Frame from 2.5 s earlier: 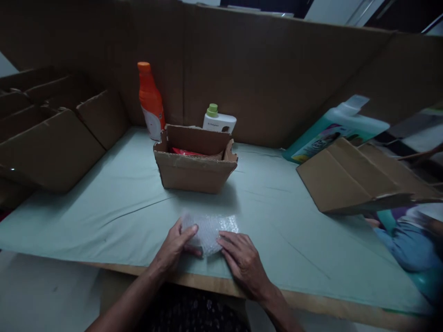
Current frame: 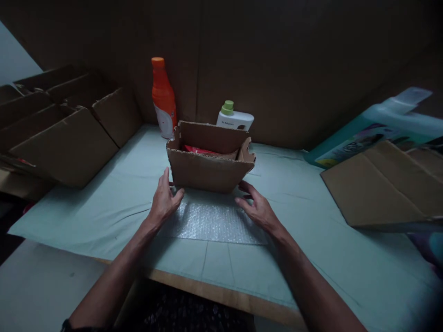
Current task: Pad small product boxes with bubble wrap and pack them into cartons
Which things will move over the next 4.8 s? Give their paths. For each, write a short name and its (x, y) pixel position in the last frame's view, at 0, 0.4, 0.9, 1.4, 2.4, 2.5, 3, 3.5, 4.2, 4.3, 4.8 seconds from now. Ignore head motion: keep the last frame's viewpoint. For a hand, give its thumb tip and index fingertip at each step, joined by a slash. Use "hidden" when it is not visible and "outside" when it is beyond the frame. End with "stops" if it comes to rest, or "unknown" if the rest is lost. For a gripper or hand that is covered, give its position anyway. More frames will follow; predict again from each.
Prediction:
bubble wrap strip: (211, 222) (200, 227) (198, 277) (193, 241) (187, 227) (188, 232) (187, 222) (194, 260) (284, 149) (273, 136) (210, 141)
right hand: (237, 198)/(237, 183) (246, 237)/(245, 233) outside (215, 260)/(214, 231) (198, 253)/(190, 245) (197, 249)/(190, 242) (191, 235)/(185, 225) (195, 254)/(194, 231) (287, 151)/(300, 133) (275, 139)/(283, 124) (213, 138)/(216, 136)

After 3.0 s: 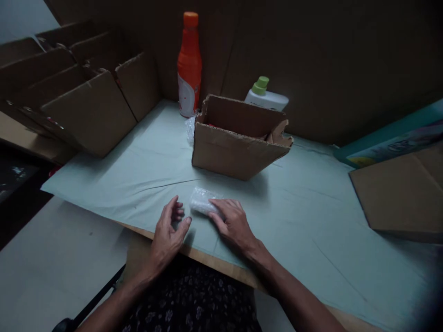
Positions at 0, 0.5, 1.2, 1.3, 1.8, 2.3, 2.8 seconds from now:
open cardboard box with red and pink packets: (239, 140) (239, 140) (244, 136) (242, 142) (242, 143) (240, 141) (243, 127)
bubble wrap strip: (206, 202) (212, 237) (346, 133) (333, 117) (246, 119) (212, 146) hidden
left hand: (189, 215)/(181, 196) (212, 231)/(202, 201) (213, 146)/(221, 138) (210, 155)/(218, 150) (205, 162)/(214, 157) (204, 160)/(214, 155) (200, 155)/(191, 129)
right hand: (209, 215)/(203, 204) (215, 231)/(213, 211) (356, 134)/(383, 112) (339, 119)/(356, 100) (252, 115)/(254, 114) (220, 143)/(222, 149) (272, 115)/(266, 114)

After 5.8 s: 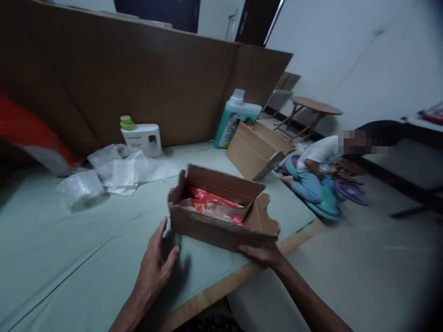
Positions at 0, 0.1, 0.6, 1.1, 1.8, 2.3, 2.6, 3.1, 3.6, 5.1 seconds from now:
open cardboard box with red and pink packets: (221, 212) (265, 213) (309, 197) (279, 191) stops
open cardboard box with rice cracker packet: outside outside outside outside outside (84, 263) (111, 241) (131, 252) hidden (123, 176)
bubble wrap strip: (159, 169) (159, 169) (159, 169) (159, 169) (159, 169) (159, 169) (159, 169) (162, 166) (188, 187) (202, 183)
left hand: (174, 244)/(165, 222) (186, 248)/(181, 225) (184, 259)/(186, 242) (172, 283)/(177, 255) outside outside (60, 297)/(59, 293) (81, 277)/(85, 271) unknown
right hand: (238, 245)/(237, 223) (274, 244)/(275, 234) (306, 222)/(323, 212) (196, 245)/(191, 230) (111, 259)/(93, 253) (127, 276)/(123, 235) (143, 262)/(135, 228) (163, 175)/(157, 171) (198, 194)/(192, 189) (177, 205)/(175, 193)

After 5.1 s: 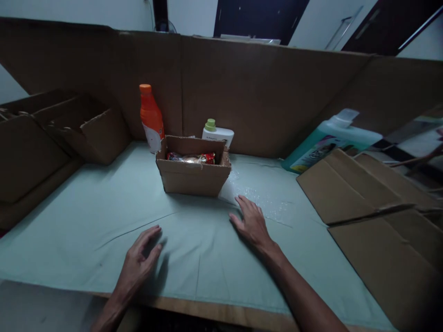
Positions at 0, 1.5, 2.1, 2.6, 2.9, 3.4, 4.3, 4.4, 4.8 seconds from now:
open cardboard box with rice cracker packet: (194, 169) (200, 161) stops
bubble wrap strip: (263, 202) (201, 239) (201, 253) (197, 242) (197, 240) (196, 254) (196, 228) (197, 228) (193, 244)
left hand: (160, 243)/(161, 230) (177, 180)/(173, 168) (180, 286)/(192, 265) (186, 309)/(188, 269) (192, 315)/(193, 267) (182, 303)/(181, 259) (188, 244)/(187, 218) (189, 253)/(189, 225) (180, 260)/(182, 238)
right hand: (232, 213)/(232, 201) (219, 180)/(218, 178) (214, 212)/(207, 206) (218, 234)/(212, 225) (209, 293)/(208, 261) (211, 295)/(206, 280) (206, 261)/(197, 253) (206, 261)/(197, 253) (203, 276)/(198, 261)

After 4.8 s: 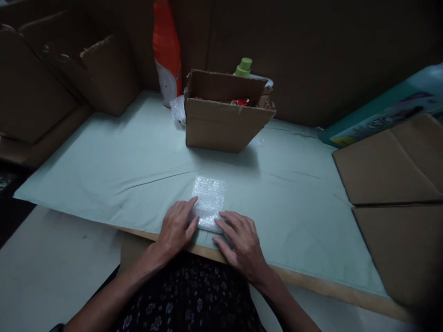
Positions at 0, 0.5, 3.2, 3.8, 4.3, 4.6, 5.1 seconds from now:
open cardboard box with rice cracker packet: (227, 114) (227, 114) (227, 114) (263, 172) (202, 180) (273, 183) (358, 162)
bubble wrap strip: (208, 203) (208, 211) (247, 187) (303, 188) (248, 205) hidden hidden
left hand: (195, 215)/(198, 197) (195, 209)/(198, 192) (158, 194)/(144, 161) (213, 190)/(208, 173) (183, 195)/(178, 187) (223, 193)/(212, 168) (221, 213)/(226, 200)
right hand: (217, 231)/(213, 218) (216, 223)/(213, 207) (286, 180)/(280, 176) (277, 204)/(275, 202) (248, 234)/(263, 177) (297, 218)/(335, 195) (342, 217)/(353, 211)

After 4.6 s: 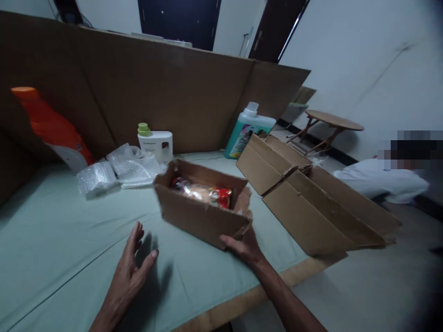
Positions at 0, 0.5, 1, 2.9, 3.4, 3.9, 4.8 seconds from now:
open cardboard box with rice cracker packet: (204, 205) (246, 166) stops
open cardboard box with red snack bag: (14, 166) (14, 166) (14, 166) (115, 232) (115, 232) (116, 232) (119, 185)
curled bubble wrap piece: (96, 179) (96, 179) (96, 179) (96, 179) (96, 175) (186, 186) (176, 188)
left hand: (152, 247)/(137, 222) (160, 268)/(164, 249) (160, 276)/(166, 254) (91, 275)/(96, 279) unknown
right hand: (219, 234)/(236, 200) (249, 212)/(254, 204) (229, 208)/(230, 202) (176, 233)/(171, 222) (103, 178)/(98, 164) (183, 177)/(188, 182) (174, 199)/(169, 194)

